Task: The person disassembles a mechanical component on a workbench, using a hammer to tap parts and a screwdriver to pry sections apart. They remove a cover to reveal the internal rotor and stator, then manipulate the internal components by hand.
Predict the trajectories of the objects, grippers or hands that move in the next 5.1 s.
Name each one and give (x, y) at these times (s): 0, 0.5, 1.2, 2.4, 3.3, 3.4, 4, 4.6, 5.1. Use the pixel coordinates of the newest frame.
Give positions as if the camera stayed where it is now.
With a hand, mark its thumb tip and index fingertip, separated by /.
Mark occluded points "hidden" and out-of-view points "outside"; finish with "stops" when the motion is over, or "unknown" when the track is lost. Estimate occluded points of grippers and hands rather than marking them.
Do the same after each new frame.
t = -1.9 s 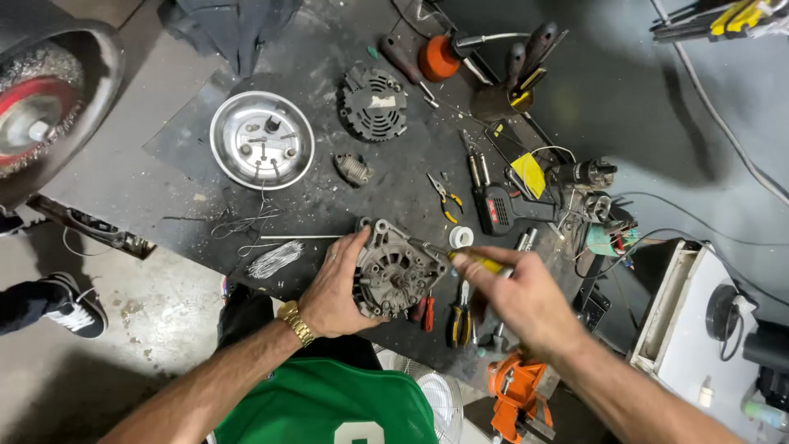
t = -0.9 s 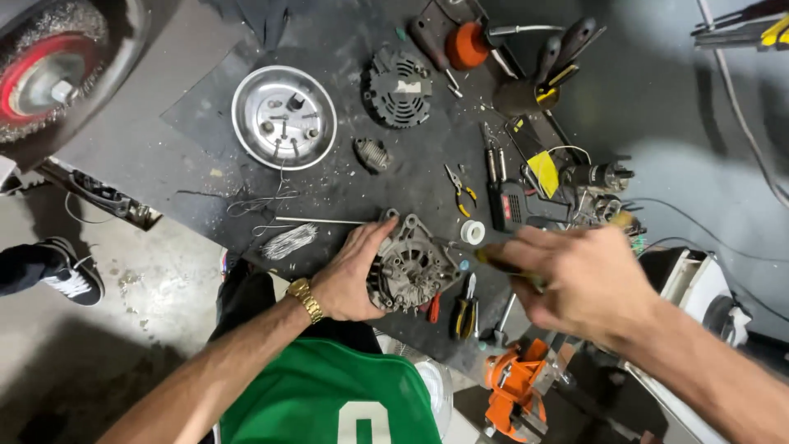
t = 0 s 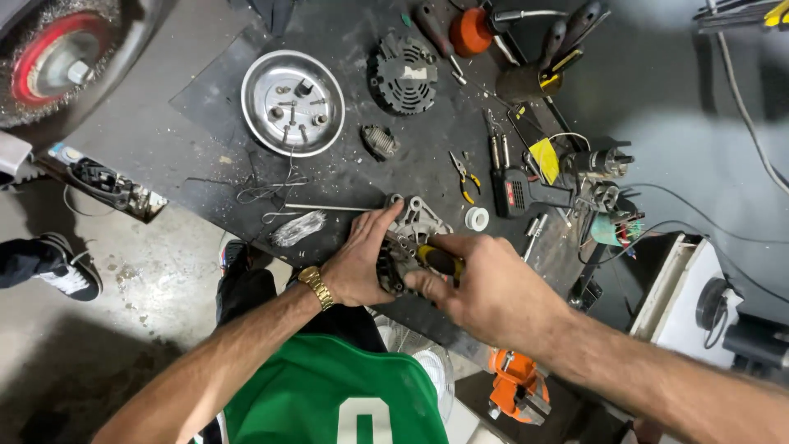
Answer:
yellow and black nut driver: (439, 260) (421, 257) (547, 314) (505, 302) (442, 336) (439, 333) (444, 320) (442, 323) (450, 327)
small yellow-handled screwdriver: (541, 187) (493, 181) hidden (597, 269) (550, 342) (548, 341) (477, 443) (556, 316) (548, 306)
left hand: (393, 296)/(399, 201) (385, 295)/(401, 200) (391, 297)/(402, 199) (384, 294)/(419, 228) (389, 305)/(418, 229) (394, 304)/(417, 227) (405, 300)/(419, 226) (398, 300)/(419, 229) (394, 299)/(401, 208)
right hand: (409, 279)/(421, 258) (450, 288)/(451, 278) (538, 330)/(535, 290) (516, 335)/(507, 311) (438, 349)/(440, 318) (437, 347)/(436, 321) (448, 318)/(444, 333) (422, 354)/(470, 349) (470, 365)/(429, 330)

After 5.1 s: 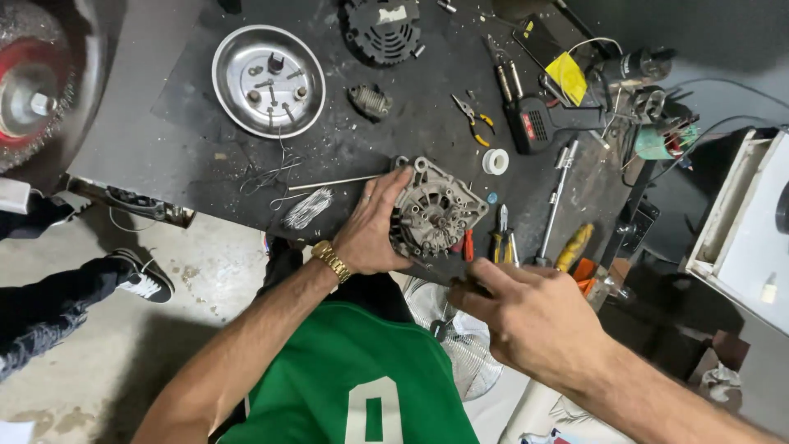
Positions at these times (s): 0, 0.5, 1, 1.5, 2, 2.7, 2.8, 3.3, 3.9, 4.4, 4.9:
grey metal alternator: (435, 210) (442, 207) (437, 212) (445, 201) (461, 191) (464, 182) (458, 180) (458, 180) (463, 186) stops
yellow and black nut driver: (466, 287) (634, 271) (513, 186) (507, 179) (492, 182) stops
small yellow-handled screwdriver: (572, 249) (519, 240) (487, 235) stops
dark red-handled screwdriver: (465, 235) (465, 235) (465, 235) (465, 235) (465, 235) (465, 235) (465, 235) (460, 230) (532, 229) (513, 211) (518, 214)
long thin metal bolt: (333, 183) (333, 183) (333, 183) (333, 183) (333, 183) (333, 183) (333, 183) (331, 157) stops
left hand: (419, 264)/(405, 171) (398, 204)/(399, 194) (425, 256)/(413, 170) (455, 255)/(427, 162) (502, 225)/(440, 166) (531, 201)/(438, 155) (529, 160)/(426, 146) (352, 165)/(357, 149) (468, 247)/(472, 140) (465, 231)/(470, 143) (465, 234)/(472, 146)
right hand: (497, 321)/(449, 292) (621, 294)/(645, 261) (510, 197)/(517, 188) (505, 187)/(513, 179) (486, 193)/(497, 177) (486, 205)/(497, 180) (485, 208)/(498, 181) (449, 229)/(463, 222) (535, 247)/(519, 231) (497, 221)/(493, 196) (498, 224)/(493, 197)

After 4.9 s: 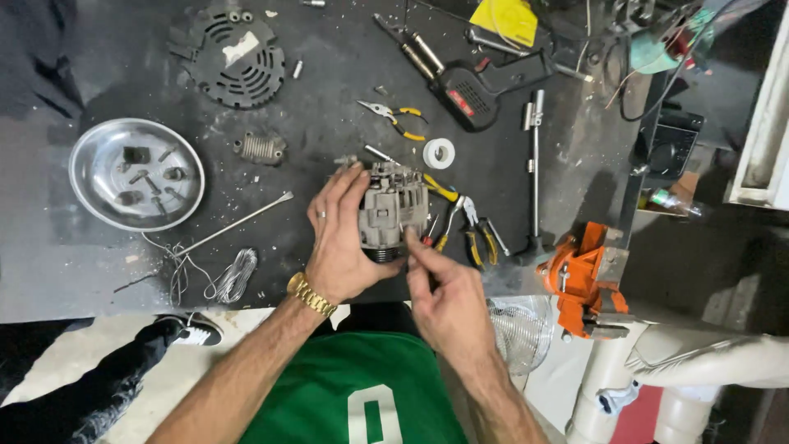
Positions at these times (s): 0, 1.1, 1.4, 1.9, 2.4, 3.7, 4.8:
grey metal alternator: (393, 210) (391, 206) (389, 200) (392, 206) (390, 211) (370, 219) (346, 245)
yellow and black nut driver: (439, 187) (439, 187) (439, 187) (439, 187) (439, 187) (439, 187) (456, 182)
dark red-handled screwdriver: (419, 257) (407, 257) (405, 252) (411, 254) (464, 305) (495, 176) (482, 168)
left hand: (402, 265)/(369, 174) (406, 262)/(368, 173) (406, 257)/(366, 167) (405, 260)/(368, 173) (408, 261)/(368, 172) (398, 269)/(322, 193) (358, 282)/(284, 229)
right hand: (412, 264)/(401, 232) (406, 241)/(396, 208) (404, 250)/(393, 222) (409, 247)/(401, 213) (440, 288)/(436, 251) (490, 186)/(493, 157) (461, 199)/(476, 180)

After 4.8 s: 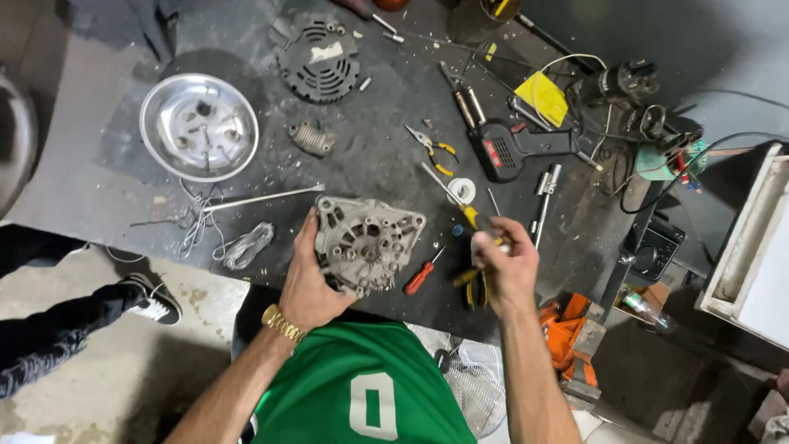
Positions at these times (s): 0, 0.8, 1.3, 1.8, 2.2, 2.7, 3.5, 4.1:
grey metal alternator: (367, 244) (367, 267) stops
yellow and black nut driver: (475, 218) (505, 325) (410, 214) (399, 245) (371, 240) (396, 239) (388, 246) (370, 241)
left hand: (361, 286)/(313, 215) (497, 339)/(502, 310) (407, 223)/(412, 193) (352, 240)/(387, 213) (354, 219)/(384, 190) (386, 225)/(402, 203) (407, 237)/(387, 225) (366, 222)/(364, 230)
right hand: (475, 235)/(492, 222) (512, 241)/(512, 222) (474, 197)/(476, 167) (364, 259)/(409, 236) (376, 246)/(374, 240) (394, 251)/(402, 227) (398, 271)/(395, 226) (406, 274)/(382, 238)

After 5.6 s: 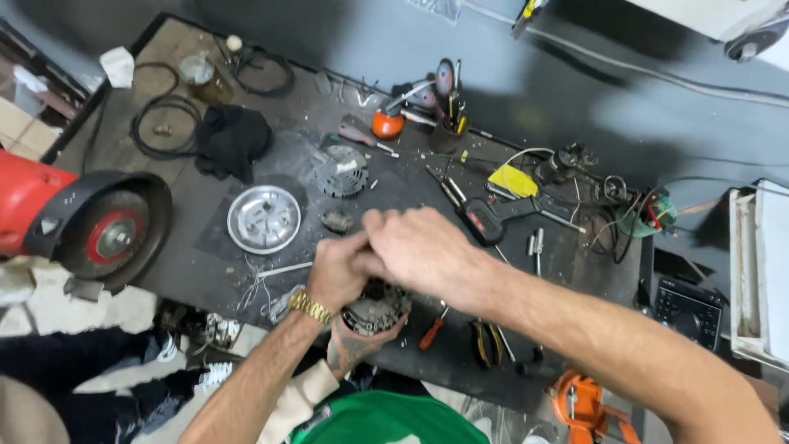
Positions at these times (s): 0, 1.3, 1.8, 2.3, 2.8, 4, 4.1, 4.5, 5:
yellow and black nut driver: hidden hidden (405, 237) (448, 274) (443, 291) (427, 300) (425, 295) stops
right hand: (353, 271)/(377, 238) (415, 245)/(391, 234) (410, 252)/(404, 233) (449, 290)/(444, 271) (445, 306)/(440, 285) (427, 298)/(438, 295) (450, 323)/(431, 292) (421, 298)/(435, 290) (422, 296)/(432, 289)

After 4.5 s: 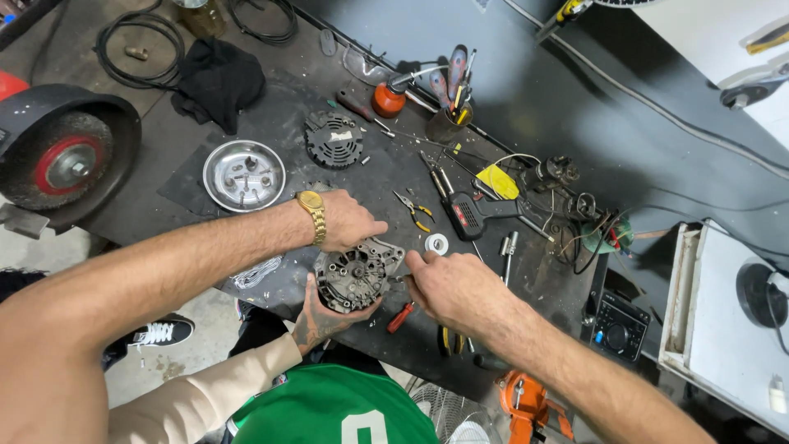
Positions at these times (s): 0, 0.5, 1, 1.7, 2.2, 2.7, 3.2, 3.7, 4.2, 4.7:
yellow and black nut driver: (407, 279) (406, 276) (406, 274) (403, 275) (403, 272) (403, 269) (396, 265) (397, 268) stops
left hand: (364, 240)/(370, 231) (363, 240)/(351, 233) (338, 237)/(341, 232) (369, 246)/(365, 234) (270, 146)/(245, 145) (227, 170)/(212, 160) (402, 282)/(413, 270) (393, 274)/(396, 271) (391, 284)/(417, 279) (396, 280)/(403, 269)
right hand: (408, 279)/(421, 273) (409, 277)/(418, 272) (409, 282)/(419, 271) (409, 280)/(417, 269) (413, 291)/(408, 272) (411, 270)/(426, 265) (404, 302)/(403, 259) (401, 275)/(412, 265) (416, 284)/(401, 273) (407, 298)/(408, 261)

